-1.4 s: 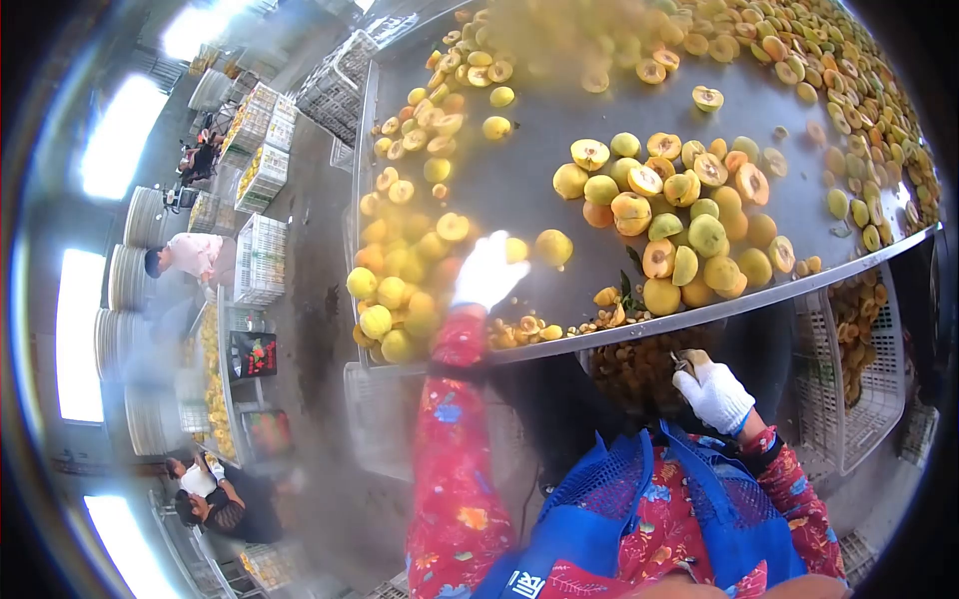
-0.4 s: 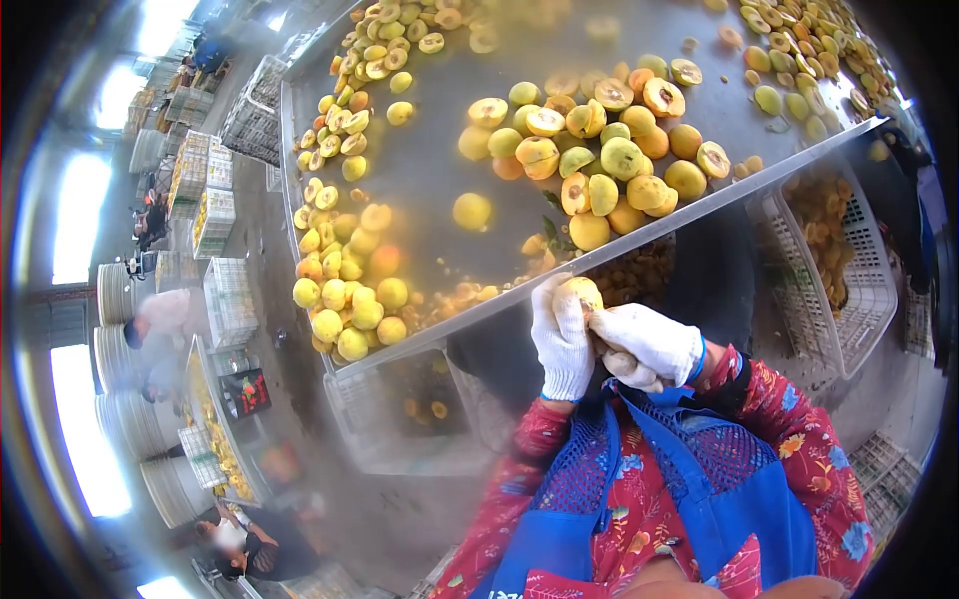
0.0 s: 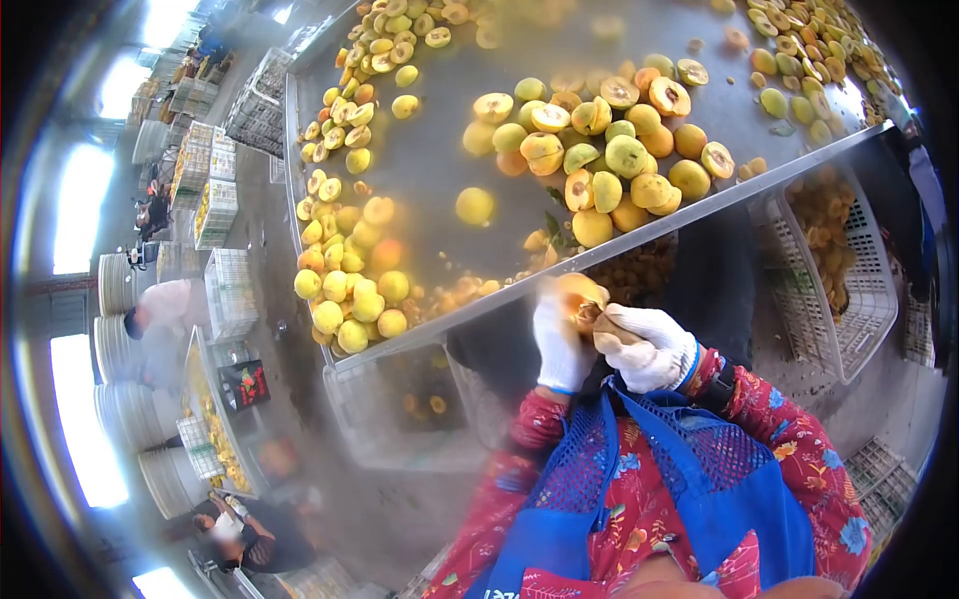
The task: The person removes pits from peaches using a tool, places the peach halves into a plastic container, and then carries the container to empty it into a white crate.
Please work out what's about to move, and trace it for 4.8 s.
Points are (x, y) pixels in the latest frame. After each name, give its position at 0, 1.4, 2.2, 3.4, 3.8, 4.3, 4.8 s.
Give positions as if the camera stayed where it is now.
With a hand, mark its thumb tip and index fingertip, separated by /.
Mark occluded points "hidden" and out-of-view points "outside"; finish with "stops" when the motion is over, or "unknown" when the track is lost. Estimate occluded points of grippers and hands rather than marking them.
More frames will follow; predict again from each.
metal loop pitting tool: (608, 328) (607, 301) (584, 299) (621, 316) (605, 325) (627, 305) (594, 288)
yellow peach half: (475, 207) (482, 200) (572, 283) (611, 291) hidden hidden hidden
orange-yellow peach half: (578, 190) (578, 190) (578, 190) (578, 190) (578, 190) (577, 185) (570, 282)
left hand: (541, 280)/(576, 280) (496, 208)/(466, 188) (551, 273)/(570, 265) (591, 279)/(613, 270) (439, 350)/(413, 349) (578, 201)/(576, 170) (561, 270)/(557, 254)
right hand: (613, 310)/(614, 340) (614, 315)/(607, 283) (586, 323)/(589, 313) (627, 300)/(631, 328) (612, 318)/(599, 327) (634, 305)/(623, 323) (597, 312)/(611, 306)

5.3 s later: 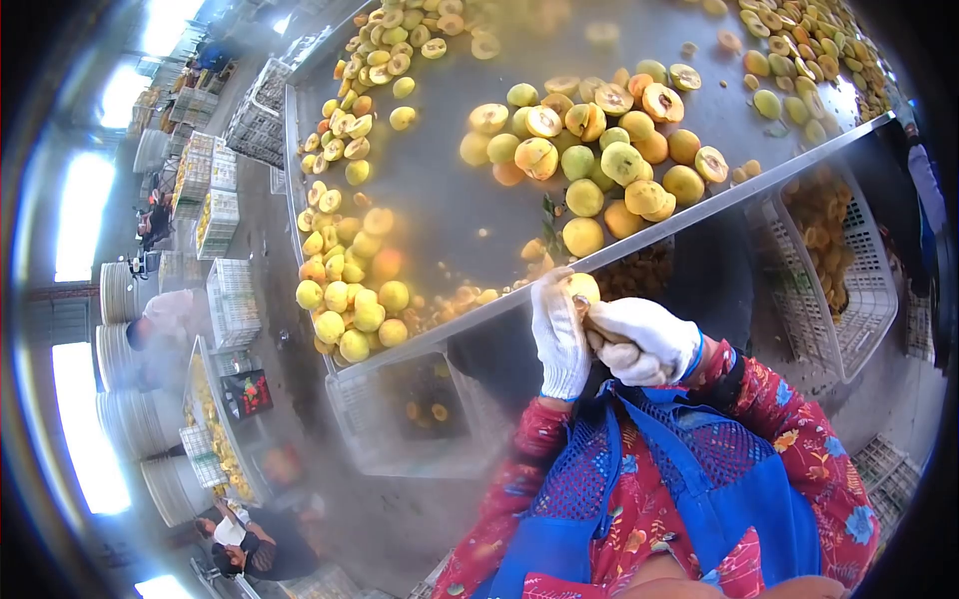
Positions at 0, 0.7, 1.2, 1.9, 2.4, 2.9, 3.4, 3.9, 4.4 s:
metal loop pitting tool: (598, 326) (610, 315) (600, 290) (601, 333) (604, 309) (624, 278) (583, 254) (581, 263) (569, 293)
golden peach half: (583, 237) (583, 237) (560, 281) (588, 305) hidden hidden hidden hidden hidden
yellow-orange peach half: (535, 157) (535, 157) (535, 157) (535, 157) (535, 157) (530, 213) (560, 279) (558, 290) (531, 307)
left hand: (570, 290)/(572, 274) (579, 241)/(545, 242) (525, 263)/(554, 248) (562, 293)/(584, 291) (443, 304)/(426, 294) (537, 213)/(531, 196) (563, 293)/(532, 254) (560, 294)/(546, 272) (485, 293)/(524, 275)
right hand: (601, 306)/(604, 347) (614, 322)/(625, 337) (608, 311)/(616, 310) (603, 318)/(605, 353) (605, 323)/(622, 325) (625, 298)/(630, 293) (574, 293)/(569, 285) (571, 290)/(559, 283) (572, 291)/(585, 278)

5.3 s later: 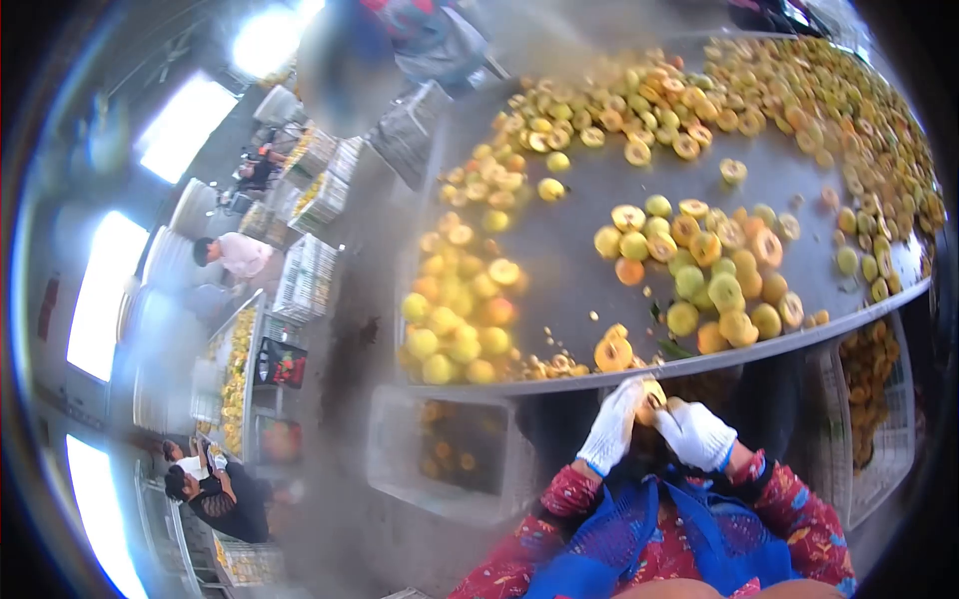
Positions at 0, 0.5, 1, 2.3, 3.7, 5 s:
metal loop pitting tool: (658, 404) (672, 397) (694, 362) (659, 377) (835, 431) (845, 462)
yellow-orange peach half: (649, 398) (647, 404) (624, 355) (650, 352) hidden hidden
orange peach half: (613, 353) (613, 353) (613, 353) (613, 353) (649, 329) (651, 339)
left hand: (636, 395)/(646, 384) (631, 385)/(640, 382) (630, 355)/(626, 342) (634, 344)/(649, 339) (626, 334)/(612, 327) (625, 335)/(613, 329)
right hand: (656, 419)/(665, 420) (662, 410)/(667, 413) (678, 377)/(686, 373) (666, 369)/(665, 389) (863, 403)/(798, 418) (865, 435)/(807, 456)

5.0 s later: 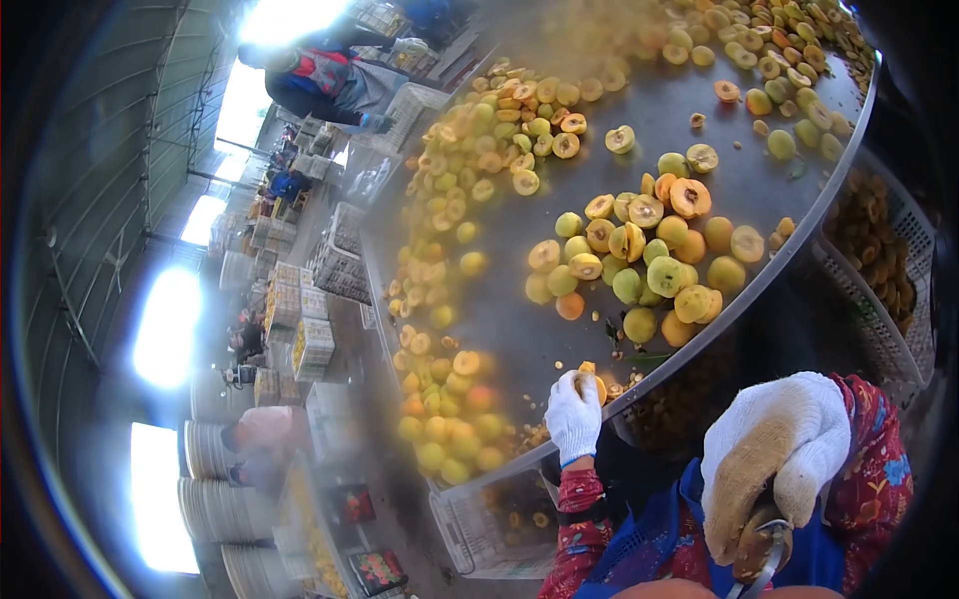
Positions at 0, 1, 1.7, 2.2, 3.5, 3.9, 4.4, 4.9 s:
metal loop pitting tool: (764, 551) (771, 544) (785, 517) (649, 421) (664, 430) (665, 427) (687, 409) (662, 425)
orange peach half: (592, 388) (593, 386) (579, 383) (620, 410) (607, 423) hidden hidden hidden
yellow-green peach half: (640, 325) (640, 325) (640, 325) (640, 325) (640, 325) (640, 325) (601, 372) (651, 421)
left hand: (587, 376)/(576, 374) (607, 384)/(584, 376) (584, 380)/(569, 368) (579, 402)/(604, 382) (575, 419)/(597, 407) (585, 393)/(568, 379) (582, 362)/(601, 347) (609, 403)/(646, 396)
right hand: (791, 518)/(713, 543) (807, 512)/(715, 539) (783, 486)/(714, 496) (654, 438)/(669, 419) (674, 414)/(670, 453) (673, 429)/(670, 433) (699, 408)/(691, 423) (670, 442)/(682, 430)

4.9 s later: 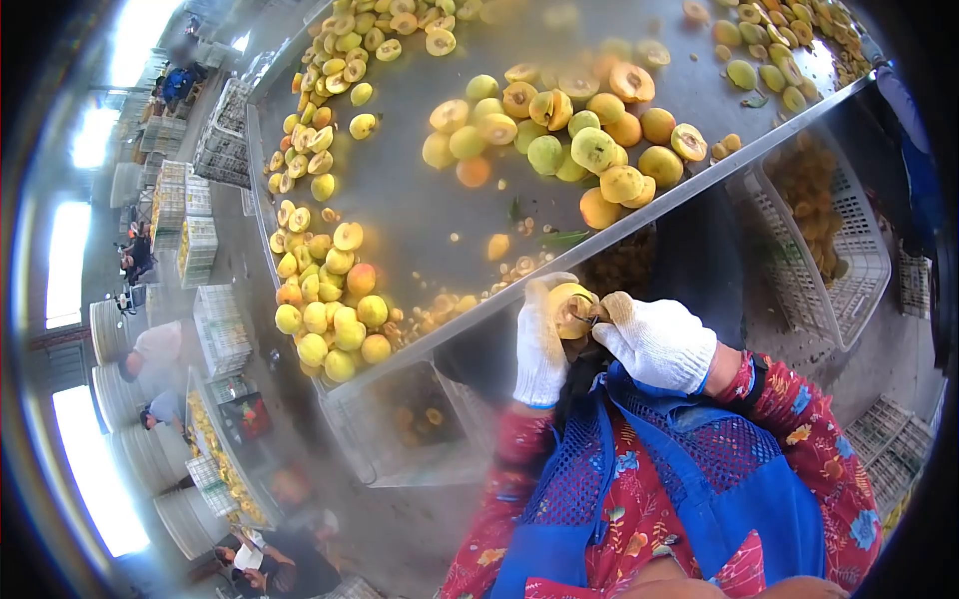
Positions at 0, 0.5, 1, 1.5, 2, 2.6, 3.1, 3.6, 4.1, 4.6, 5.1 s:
metal loop pitting tool: (590, 313) (592, 328) (595, 313) (595, 333) (615, 352) (623, 354) (602, 321) (595, 285) (578, 318) (595, 325) (622, 314)
yellow-green peach half: (571, 308) (579, 313) (577, 308) (583, 317) (590, 312) (585, 323) hidden hidden hidden hidden hidden
red-orange peach half: (474, 171) (474, 171) (474, 171) (474, 171) (474, 171) (474, 171) (474, 171) (519, 258) (566, 298) (482, 345) hidden
left hand: (525, 280)/(568, 277) (554, 286)/(572, 295) (559, 293)/(572, 281) (557, 297)/(578, 298) (580, 300)/(588, 297) (545, 304)/(578, 302) (456, 217)/(438, 207) (504, 258)/(514, 222) (538, 287)/(562, 272) (463, 329)/(470, 323) (566, 174)/(551, 143)
right hand: (602, 333)/(613, 321) (594, 342)/(609, 339) (599, 329)/(612, 326) (599, 351)/(610, 352) (608, 336)/(632, 364) (628, 320)/(630, 364) (614, 334)/(609, 325) (610, 311)/(611, 297) (578, 338)/(591, 346) (612, 323)/(617, 365) (634, 326)/(625, 307)

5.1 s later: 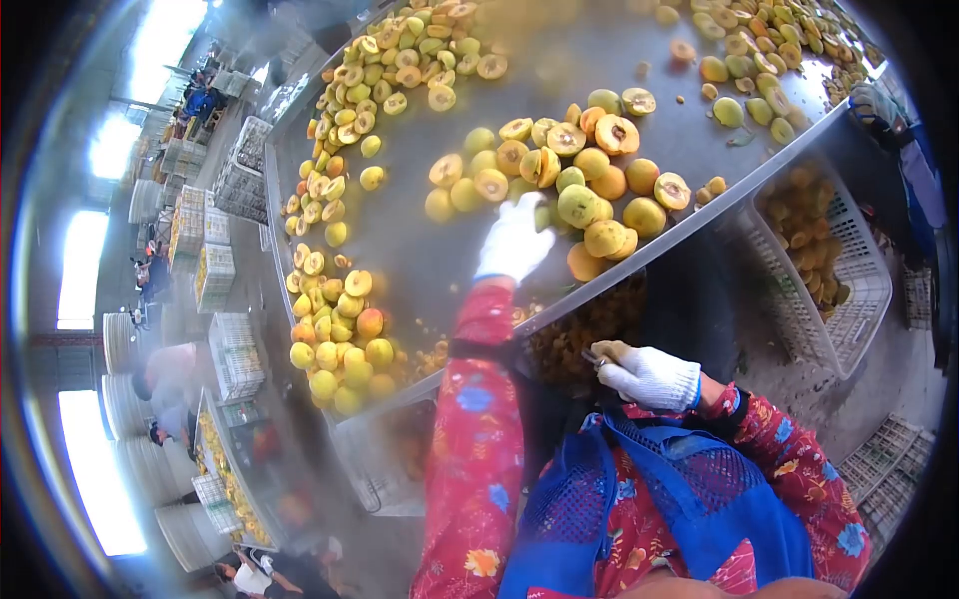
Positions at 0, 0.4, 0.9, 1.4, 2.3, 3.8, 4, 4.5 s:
metal loop pitting tool: (595, 358) (569, 339) (561, 359) (571, 382) (567, 377) (619, 322) (621, 308) (602, 318)
green peach half: (541, 214) (540, 330) (546, 348) (565, 359) (558, 357) hidden hidden hidden
deep yellow split peach: (608, 240) (608, 240) (608, 240) (608, 240) (608, 240) (586, 242) (570, 278) (574, 340)
left hand: (547, 231)/(535, 202) (495, 301)/(542, 299) (521, 336)/(543, 328) (544, 344)/(568, 338) (529, 341)/(558, 340) (596, 247)/(567, 220) (584, 304)/(565, 256) (550, 330)/(569, 310)
right hand: (603, 369)/(600, 351) (576, 361)/(589, 353) (562, 377)/(574, 384) (581, 376)/(590, 404) (580, 366)/(585, 391) (623, 338)/(624, 344) (624, 330)/(625, 334) (597, 344)/(611, 332)

